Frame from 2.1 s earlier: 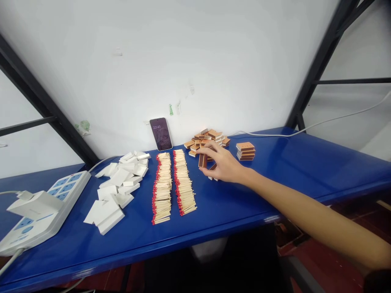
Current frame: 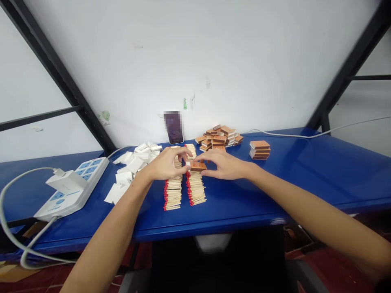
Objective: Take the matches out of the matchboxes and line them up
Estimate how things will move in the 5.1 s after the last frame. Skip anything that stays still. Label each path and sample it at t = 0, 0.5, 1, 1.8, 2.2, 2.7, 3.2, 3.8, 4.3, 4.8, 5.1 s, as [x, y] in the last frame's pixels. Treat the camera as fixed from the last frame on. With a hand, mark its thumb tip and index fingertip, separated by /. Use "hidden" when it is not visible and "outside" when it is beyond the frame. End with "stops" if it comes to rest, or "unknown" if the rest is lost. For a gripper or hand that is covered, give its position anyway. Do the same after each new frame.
orange matchbox sleeve: [198, 166] [202, 171] [211, 163] [219, 145] stops
white matchbox tray: [188, 165] [191, 173] [194, 173] [193, 172] [193, 172] [193, 172] [193, 170] [187, 161] [143, 151] [145, 155] [145, 155]
left hand: [190, 167]/[192, 159] [191, 178]/[192, 168] [191, 180]/[189, 171] [188, 177]/[189, 170] [188, 176]/[189, 169] [189, 177]/[190, 169] [188, 175]/[189, 167] [179, 162]/[183, 158] [145, 155]/[148, 153] [148, 159]/[149, 155] [149, 159]/[149, 156]
right hand: [201, 174]/[192, 163] [206, 177]/[202, 169] [216, 167]/[211, 159] [220, 147]/[219, 146] [213, 151]/[211, 148] [215, 163]/[216, 159] [216, 167]/[217, 161] [207, 174]/[205, 171] [206, 175]/[206, 171] [203, 177]/[207, 176] [203, 176]/[207, 176]

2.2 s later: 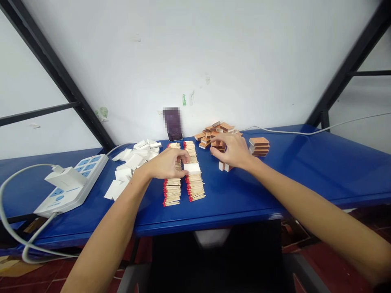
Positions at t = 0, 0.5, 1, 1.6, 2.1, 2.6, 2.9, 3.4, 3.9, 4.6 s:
white matchbox tray: [192, 168] [192, 169] [192, 166] [186, 158] [142, 148] [144, 151] [144, 152] hidden hidden hidden
left hand: [187, 173]/[188, 166] [188, 174]/[189, 166] [187, 172]/[188, 164] [178, 159]/[182, 154] [144, 152]/[147, 149] [147, 155]/[148, 151] [148, 156]/[148, 153] [176, 160]/[173, 158] [188, 172]/[188, 172] [187, 170]/[186, 169]
right hand: [212, 147]/[210, 145] [214, 160]/[215, 156] [215, 164]/[216, 158] [207, 171]/[204, 167] [205, 172]/[205, 167] [202, 173]/[206, 172] [202, 173]/[206, 173] [195, 182]/[205, 177] [196, 176]/[201, 176] [197, 172]/[197, 174]

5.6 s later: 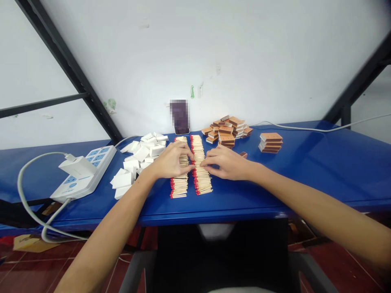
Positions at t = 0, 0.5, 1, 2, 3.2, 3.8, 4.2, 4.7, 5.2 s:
orange matchbox sleeve: hidden [226, 160] [220, 163] [203, 150] [202, 154] [204, 154] [206, 154] [210, 155] [211, 155]
left hand: [195, 167]/[193, 162] [193, 157]/[191, 159] [190, 151]/[196, 150] [194, 145]/[198, 145] [193, 157]/[196, 153] stops
right hand: [205, 168]/[203, 170] [227, 162]/[219, 153] [225, 168]/[214, 162] [205, 153]/[197, 146] [206, 158]/[202, 154] [207, 158]/[202, 152] [210, 158]/[205, 153] [213, 158]/[208, 152] [213, 158]/[208, 154]

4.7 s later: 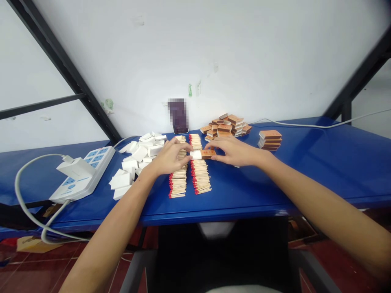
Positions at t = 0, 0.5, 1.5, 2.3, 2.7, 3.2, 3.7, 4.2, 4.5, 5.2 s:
orange matchbox sleeve: [208, 154] [210, 154] [228, 128] stops
orange matchbox sleeve: hidden hidden [238, 159] [238, 159] [237, 158] [218, 150] [200, 138] [198, 135] [194, 136] [198, 147]
white matchbox tray: [195, 155] [196, 155] [197, 155] [187, 138] [137, 139] [144, 136] hidden hidden hidden hidden
white matchbox tray: hidden hidden hidden hidden hidden hidden hidden hidden [189, 136] [190, 145]
left hand: [191, 157]/[192, 153] [191, 157]/[192, 153] [191, 156]/[192, 152] [181, 143]/[181, 140] [140, 137]/[140, 136] [150, 132]/[151, 132] [198, 129]/[198, 132] [193, 133]/[197, 135] [191, 139]/[194, 137] [192, 148]/[193, 145]
right hand: [212, 157]/[206, 151] [212, 157]/[207, 152] [231, 131]/[226, 126] [226, 146]/[228, 149] [233, 153]/[233, 152] [222, 150]/[219, 145] [204, 137]/[208, 136] [199, 138]/[199, 131] [195, 135]/[198, 136] [200, 147]/[197, 147]

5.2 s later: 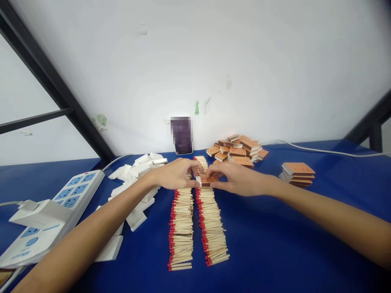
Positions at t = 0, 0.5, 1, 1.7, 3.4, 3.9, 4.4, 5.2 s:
orange matchbox sleeve: [208, 181] [216, 182] [220, 183] [242, 146] [240, 151] [240, 151] [240, 151] hidden
orange matchbox sleeve: [299, 169] [299, 169] [299, 169] [299, 169] [296, 173] [303, 174] [295, 177] [225, 172]
orange matchbox: [299, 177] [299, 177] [299, 177] [299, 177] [294, 181] [300, 182] [291, 184] [246, 200]
white matchbox tray: hidden hidden hidden hidden [112, 227] [118, 237] [113, 233] hidden
right hand: [212, 185]/[208, 184] [220, 187]/[219, 185] [221, 188]/[221, 185] [243, 151]/[241, 148] [291, 180]/[280, 166] [298, 181]/[282, 166] [287, 187]/[274, 167] [228, 175]/[208, 165]

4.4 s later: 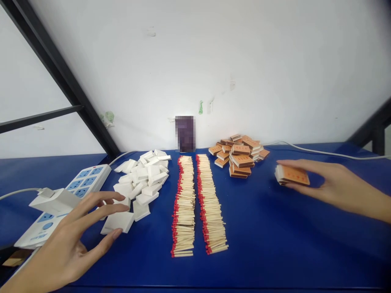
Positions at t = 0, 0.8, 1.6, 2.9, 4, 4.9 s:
orange matchbox sleeve: [294, 175] [228, 168] [219, 148] [214, 154] [213, 166] [220, 159]
orange matchbox: [290, 182] [246, 196] stops
left hand: [117, 228]/[133, 205] [214, 163]/[215, 164] [216, 153]/[210, 156] [209, 161]/[208, 159] [203, 171]/[204, 166] [200, 172]/[203, 167]
right hand: [286, 184]/[274, 166] [229, 171]/[210, 161] [218, 156]/[217, 154] [213, 162]/[208, 157] [216, 171]/[210, 165] [225, 165]/[221, 162]

